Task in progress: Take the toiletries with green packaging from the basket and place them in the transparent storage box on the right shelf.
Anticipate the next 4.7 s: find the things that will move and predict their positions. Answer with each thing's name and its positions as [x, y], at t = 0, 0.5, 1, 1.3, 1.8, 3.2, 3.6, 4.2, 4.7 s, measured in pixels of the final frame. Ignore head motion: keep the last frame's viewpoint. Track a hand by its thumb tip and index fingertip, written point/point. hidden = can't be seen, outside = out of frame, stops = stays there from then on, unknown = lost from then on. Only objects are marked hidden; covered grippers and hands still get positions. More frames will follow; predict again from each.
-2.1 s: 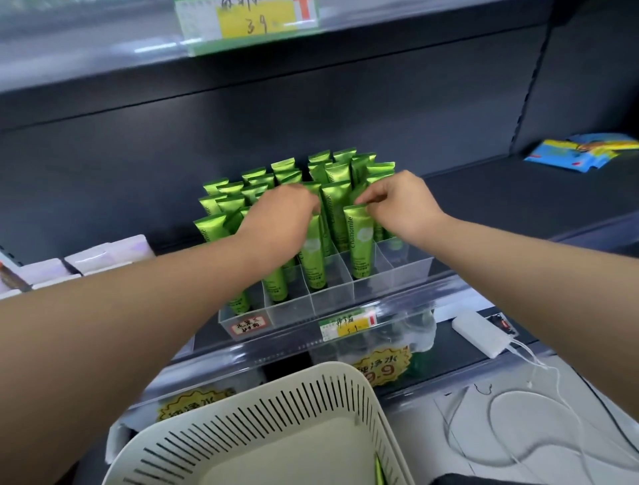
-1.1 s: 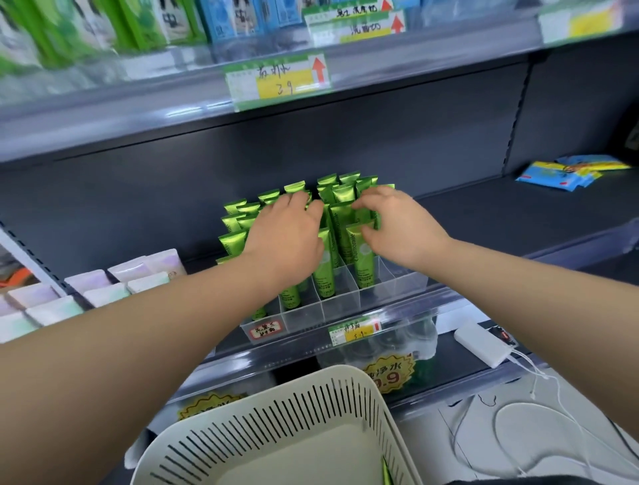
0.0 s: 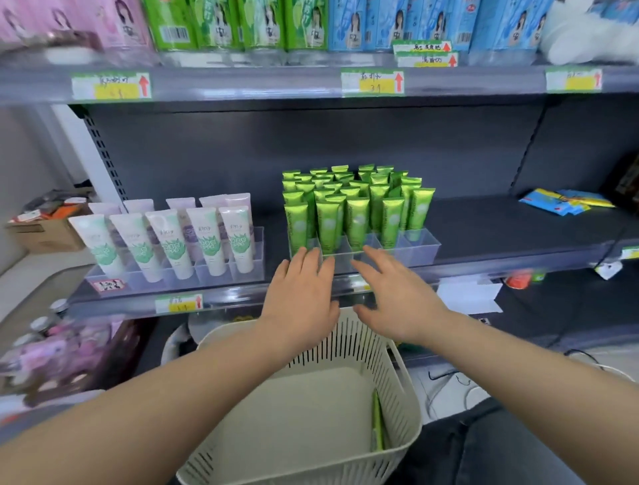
green tube with black cap: [377, 422] [377, 422] [377, 422] [381, 447] [384, 453] [359, 334] [416, 279] [445, 199] [433, 209]
left hand: [338, 294]/[332, 249] [340, 366]/[327, 337] [359, 410]/[349, 401] [370, 423]/[365, 429] [382, 427]/[372, 433] [354, 335]/[359, 336] [409, 282]/[410, 281] [435, 210]/[433, 203] [420, 221]/[418, 218]
right hand: [351, 303]/[350, 254] [354, 376]/[347, 336] [373, 397]/[364, 393] [371, 397]/[369, 396] [375, 400]/[375, 400] [361, 315]/[362, 309] [418, 260]/[419, 257] [444, 191]/[445, 184] [430, 209]/[431, 206]

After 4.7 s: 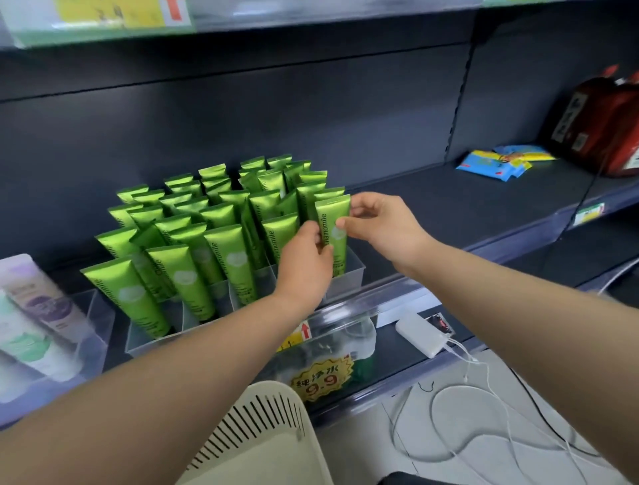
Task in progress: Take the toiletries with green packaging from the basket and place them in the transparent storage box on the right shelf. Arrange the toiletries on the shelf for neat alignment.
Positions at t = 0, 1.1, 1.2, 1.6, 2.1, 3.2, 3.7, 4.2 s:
green tube with black cap: [334, 235] [332, 243] [320, 256] [320, 256] [320, 256] hidden hidden hidden
left hand: [329, 241]/[324, 238] [328, 238]/[312, 201] [325, 235]/[309, 195] [244, 250]/[234, 196] outside outside outside outside
right hand: [339, 223]/[340, 217] [337, 215]/[341, 190] [336, 210]/[340, 178] [283, 224]/[274, 181] [86, 362]/[75, 287] outside outside outside

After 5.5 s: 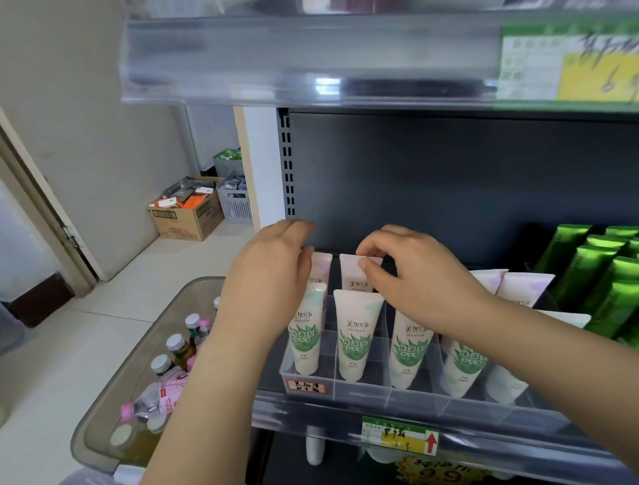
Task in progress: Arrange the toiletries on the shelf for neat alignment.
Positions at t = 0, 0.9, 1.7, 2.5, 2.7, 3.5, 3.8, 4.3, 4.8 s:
white tube with green leaf print: [409, 348] [409, 348] [409, 348] [409, 348] [416, 343] [419, 340] [423, 343] [454, 336] [454, 336]
white tube with green leaf print: [465, 364] [465, 364] [465, 364] [465, 364] [465, 364] [468, 345] [468, 346] [474, 355] [474, 355]
pink tube with purple print: [356, 273] [356, 273] [355, 274] [406, 299] [425, 309] stops
left hand: [306, 243]/[312, 219] [298, 254]/[308, 243] [292, 254]/[303, 246] [446, 293]/[445, 267] [439, 311]/[444, 284] [415, 305]/[426, 294] [414, 303]/[421, 291] [460, 280]/[449, 253] [423, 274]/[435, 254]
right hand: [363, 258]/[357, 258] [359, 258]/[353, 264] [361, 260]/[353, 263] [487, 258]/[477, 255] [486, 297]/[481, 290] [476, 315]/[476, 315] [475, 314]/[472, 314] [485, 298]/[472, 278] [481, 278]/[467, 266]

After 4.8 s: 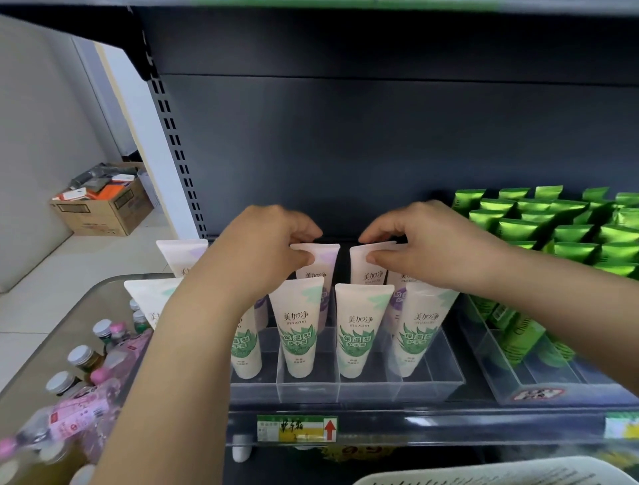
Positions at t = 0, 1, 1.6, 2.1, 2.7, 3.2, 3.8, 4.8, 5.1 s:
pink tube with purple print: [318, 265] [304, 260] [304, 258] [301, 258] [298, 257] stops
pink tube with purple print: [369, 264] [356, 263] [350, 262] [353, 261] [349, 252] stops
pink tube with purple print: [397, 295] [397, 295] [397, 295] [397, 295] [397, 295] [421, 247] stops
left hand: [310, 254]/[323, 230] [289, 252]/[310, 243] [289, 248]/[308, 240] [273, 241]/[301, 233] [363, 219]/[375, 197] [439, 304]/[431, 282] [434, 296]/[431, 277] [428, 295]/[427, 281] [423, 292]/[420, 280]
right hand: [367, 253]/[355, 241] [352, 257]/[346, 256] [348, 253]/[341, 250] [350, 252]/[340, 237] [407, 222]/[400, 207] [416, 254]/[409, 251] [416, 245]/[412, 249] stops

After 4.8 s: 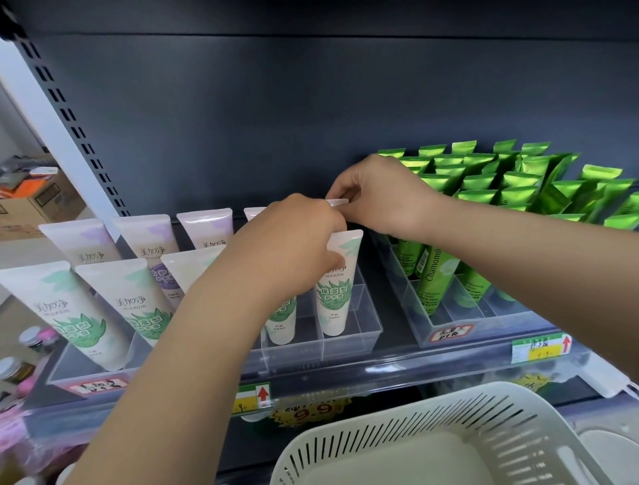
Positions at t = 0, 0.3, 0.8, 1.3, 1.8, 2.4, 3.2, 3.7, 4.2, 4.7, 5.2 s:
white tube with green leaf print: [336, 283] [336, 282] [339, 287] [345, 284] [352, 280] stops
pink tube with purple print: [336, 205] [336, 205] [336, 214] [342, 219] [349, 224] stops
green tube with black cap: hidden hidden hidden hidden [408, 154] [408, 154] [389, 157] [382, 157] [384, 154] [388, 151] [403, 149]
green tube with black cap: hidden hidden hidden hidden hidden hidden [406, 166] [390, 167] [388, 167] [388, 167] [408, 159]
left hand: [342, 252]/[342, 239] [337, 250]/[336, 240] [345, 254]/[342, 237] [408, 256]/[399, 173] [513, 421]/[488, 302] [468, 209]/[463, 147] [382, 162]/[379, 157] [367, 162]/[372, 166] [365, 161]/[368, 167] [362, 163]/[366, 165] [363, 153]/[363, 154]
right hand: [332, 209]/[326, 212] [331, 209]/[323, 210] [338, 201]/[330, 190] [404, 227]/[384, 201] [552, 375]/[514, 302] [516, 206]/[492, 173] [420, 162]/[400, 160] [397, 161]/[385, 157] [395, 165]/[387, 161] [396, 163]/[386, 159] [431, 145]/[423, 148]

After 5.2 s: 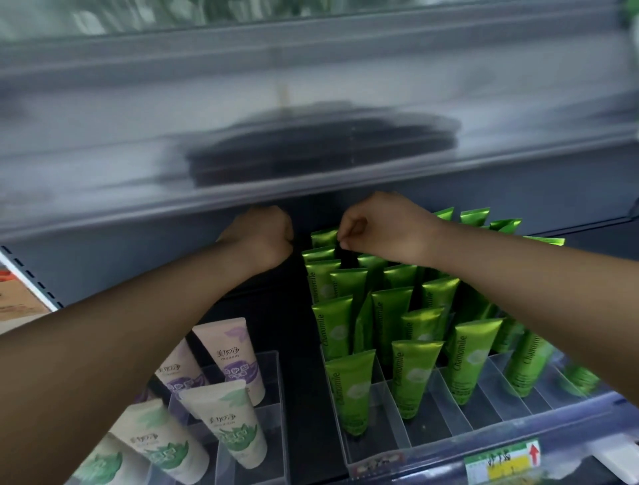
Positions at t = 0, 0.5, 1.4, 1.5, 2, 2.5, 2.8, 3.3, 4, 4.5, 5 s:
green tube with black cap: [348, 282] [341, 283] [321, 290] stops
green tube with black cap: [334, 325] [334, 325] [334, 325] [334, 325] [334, 325] [332, 329] [329, 329] [333, 328] [334, 325] [334, 325] [342, 346]
green tube with black cap: [351, 391] [351, 391] [351, 391] [351, 391] [351, 391] [351, 391] [351, 391] [351, 391] [351, 391] [359, 402] [355, 403]
left hand: [287, 242]/[290, 241] [318, 271]/[314, 261] [312, 269]/[309, 269] [311, 271]/[307, 267] [314, 222]/[296, 235] [307, 241]/[304, 246] [303, 241]/[302, 249] [302, 244]/[300, 247] [294, 274]/[300, 271] [359, 375]/[356, 362] [353, 383]/[352, 369]
right hand: [343, 238]/[338, 240] [341, 278]/[333, 267] [319, 288]/[312, 278] [320, 286]/[313, 276] [333, 287]/[328, 285] [327, 306]/[318, 300] [322, 303]/[316, 301] [325, 311]/[316, 295] [366, 309]/[344, 301] [353, 316]/[341, 312] [334, 318]/[326, 313]

